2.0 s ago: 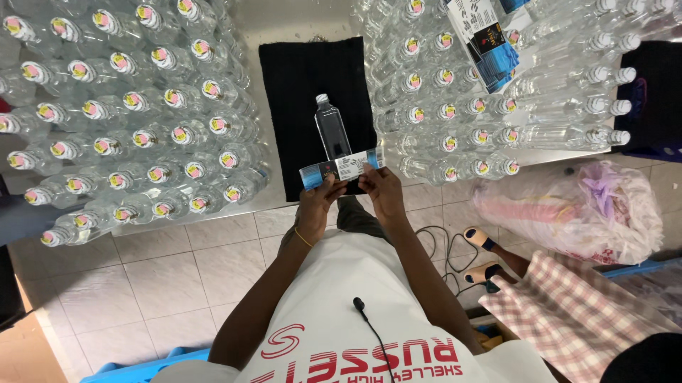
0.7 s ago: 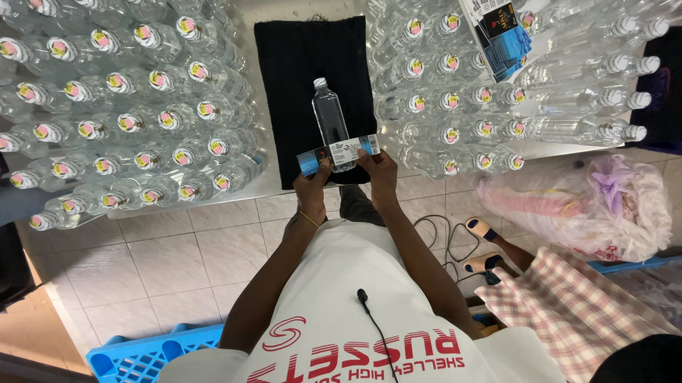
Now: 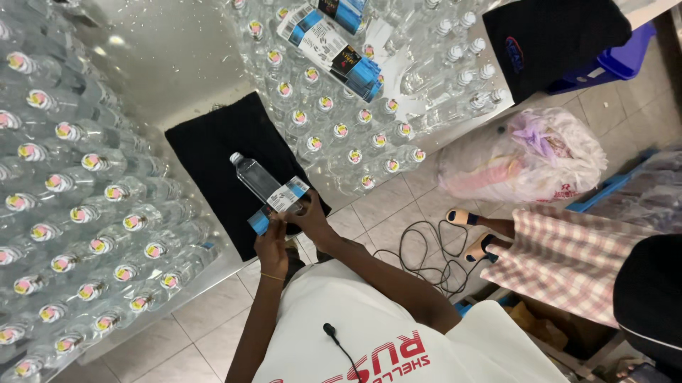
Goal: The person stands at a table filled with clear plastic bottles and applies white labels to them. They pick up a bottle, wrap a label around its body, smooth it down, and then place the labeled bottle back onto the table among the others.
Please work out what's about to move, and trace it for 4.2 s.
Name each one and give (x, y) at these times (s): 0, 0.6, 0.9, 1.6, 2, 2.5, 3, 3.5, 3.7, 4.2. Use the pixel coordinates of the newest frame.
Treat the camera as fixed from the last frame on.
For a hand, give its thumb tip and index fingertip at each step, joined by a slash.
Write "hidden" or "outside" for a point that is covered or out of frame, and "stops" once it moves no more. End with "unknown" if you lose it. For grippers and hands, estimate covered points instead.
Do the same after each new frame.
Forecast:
clear plastic bottle: (264, 185) (254, 219) (249, 211) (257, 180) (305, 136) (261, 170) (108, 11) outside outside outside
blue, black and white label: (279, 203) (287, 219) (285, 208) (274, 204) (293, 166) (259, 187) (116, 29) (72, 5) (75, 19) (75, 19)
left hand: (276, 220)/(274, 219) (246, 219)/(212, 202) (255, 208)/(217, 202) (266, 214)/(206, 186) (312, 215)/(274, 196) (275, 193)/(232, 184) (277, 231)/(246, 211) (276, 232)/(262, 212) (258, 224)/(251, 206) (229, 237)/(216, 197)
right hand: (278, 216)/(299, 195) (297, 251)/(302, 198) (285, 249)/(288, 211) (273, 235)/(270, 196) (279, 203)/(275, 157) (247, 211)/(245, 172) (65, 40)/outside (22, 15)/outside (26, 3)/outside (236, 180)/(218, 140)

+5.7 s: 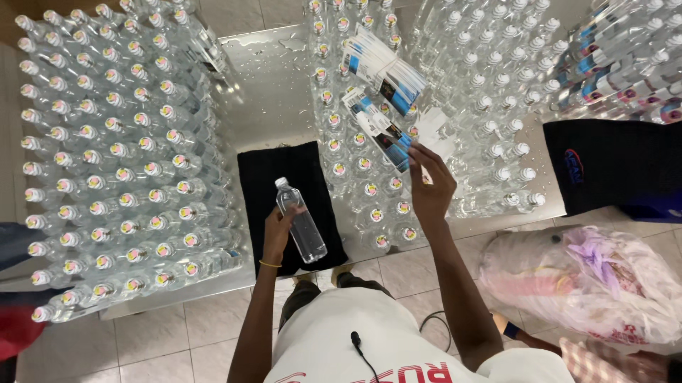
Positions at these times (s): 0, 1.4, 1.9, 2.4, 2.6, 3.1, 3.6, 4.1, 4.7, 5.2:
blue, black and white label: (380, 130) (262, 235) (281, 236) (295, 236) (298, 233) (301, 223) (293, 236) (286, 235) (283, 220) (298, 230)
left hand: (299, 211)/(296, 210) (249, 238)/(251, 231) (269, 241)/(274, 236) (288, 235)/(292, 234) (274, 223)/(279, 223) (266, 234)/(251, 217) (268, 221)/(274, 216) (260, 224)/(268, 209) (280, 222)/(283, 213) (283, 226)/(285, 219)
right hand: (411, 166)/(409, 158) (254, 246)/(258, 223) (273, 250)/(277, 227) (287, 252)/(289, 229) (296, 252)/(303, 215) (322, 225)/(331, 201) (301, 227)/(305, 203) (301, 226)/(305, 215) (282, 231)/(280, 213) (301, 218)/(299, 214)

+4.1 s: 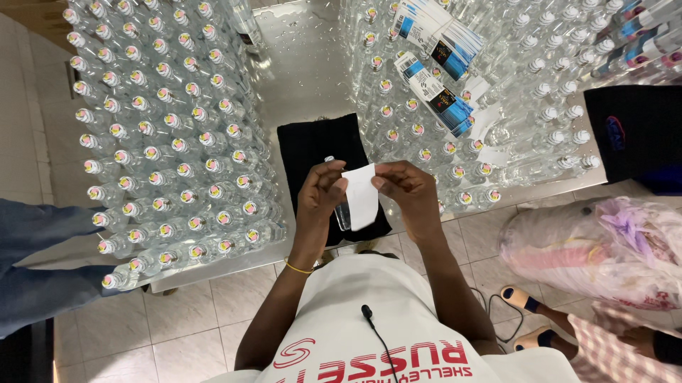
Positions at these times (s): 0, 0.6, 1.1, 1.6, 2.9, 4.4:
blue, black and white label: (361, 196) (358, 181) (368, 193) (343, 196) (556, 193) (391, 197)
left hand: (339, 184)/(343, 170) (353, 184)/(354, 176) (352, 189)/(353, 183) (346, 182)/(334, 164) (553, 193)/(554, 181) (376, 195)/(380, 184)
right hand: (375, 187)/(378, 176) (359, 191)/(360, 172) (373, 180)/(370, 176) (381, 193)/(382, 179) (559, 209)/(555, 205) (405, 241)/(401, 237)

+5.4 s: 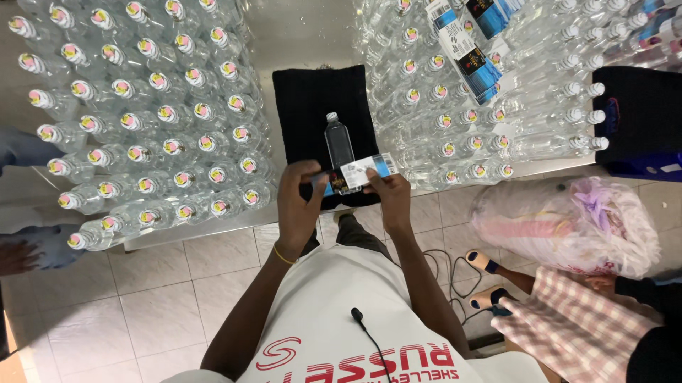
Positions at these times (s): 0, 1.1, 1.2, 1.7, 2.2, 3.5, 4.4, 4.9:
clear plastic bottle: (340, 149) (340, 149) (340, 149) (340, 149) (340, 149) (334, 158) (344, 114) (308, 18)
blue, black and white label: (354, 176) (344, 180) (344, 180) (344, 180) (343, 178) (350, 172) (334, 142) (290, 35)
left hand: (330, 185)/(325, 173) (333, 184)/(328, 182) (333, 185)/(329, 183) (333, 183)/(330, 183) (337, 179)/(333, 180) (359, 154)/(307, 142) (345, 150)/(318, 123) (324, 161)/(303, 133)
right hand: (368, 177)/(369, 186) (367, 174)/(366, 178) (367, 174)/(366, 178) (366, 173)/(367, 177) (357, 172)/(362, 179) (350, 186)/(359, 146) (323, 150)/(331, 118) (287, 45)/outside

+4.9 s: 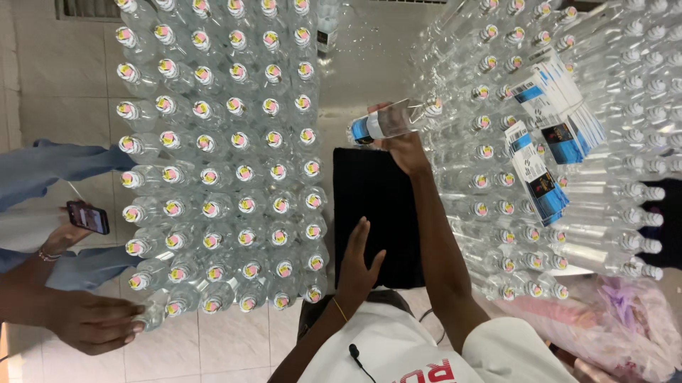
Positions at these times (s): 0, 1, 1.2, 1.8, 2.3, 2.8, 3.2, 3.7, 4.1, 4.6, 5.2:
clear plastic bottle: (392, 122) (370, 77) (340, 42) (330, 45) stops
blue, black and white label: (368, 130) (365, 89) (339, 60) (328, 58) stops
clear plastic bottle: hidden hidden hidden hidden hidden hidden (409, 240) (396, 238) stops
blue, black and white label: hidden hidden hidden hidden hidden (531, 164) (538, 184) (452, 242) (415, 253) (424, 287) (437, 305)
left hand: (384, 255)/(368, 225) (384, 269)/(371, 240) (380, 270)/(371, 247) (351, 230)/(358, 201) (457, 232)/(443, 191) (476, 225)/(455, 195) (425, 240)/(398, 220) (415, 234)/(384, 217) (389, 247)/(388, 235) (410, 297)/(414, 285) (418, 297)/(418, 288)
right hand: (372, 149)/(379, 108) (348, 94)/(370, 61) (322, 61)/(346, 22) (385, 204)/(380, 183) (495, 290)/(470, 250) (542, 216)/(537, 204) (565, 212)/(561, 208) (496, 280)/(498, 269) (454, 290)/(455, 277) (418, 311)/(439, 298) (450, 322)/(473, 312)

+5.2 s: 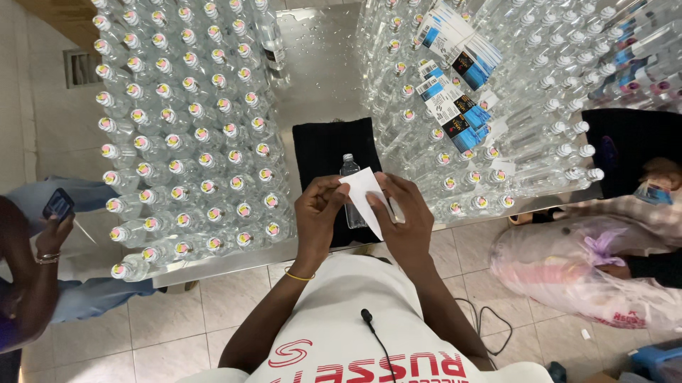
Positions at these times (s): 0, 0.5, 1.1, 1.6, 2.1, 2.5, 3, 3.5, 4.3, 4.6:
blue, black and white label: (364, 198) (411, 182) (437, 152) (431, 153) (399, 170) (394, 189) (407, 201) (372, 174) (430, 192) (424, 193)
left hand: (346, 192)/(347, 188) (395, 205)/(387, 182) (383, 180)/(372, 164) (379, 173)/(364, 155) (391, 179)/(387, 170) (388, 182)/(386, 172) (397, 186)/(399, 174) (358, 172)/(354, 160) (430, 199)/(434, 183) (411, 185)/(417, 184)
right hand: (370, 201)/(381, 180) (435, 177)/(447, 159) (481, 164)/(490, 155) (474, 171)/(482, 162) (400, 180)/(414, 159) (393, 186)/(401, 172) (404, 185)/(407, 175) (431, 191)/(441, 184) (431, 198)/(433, 191) (430, 198)/(429, 189)

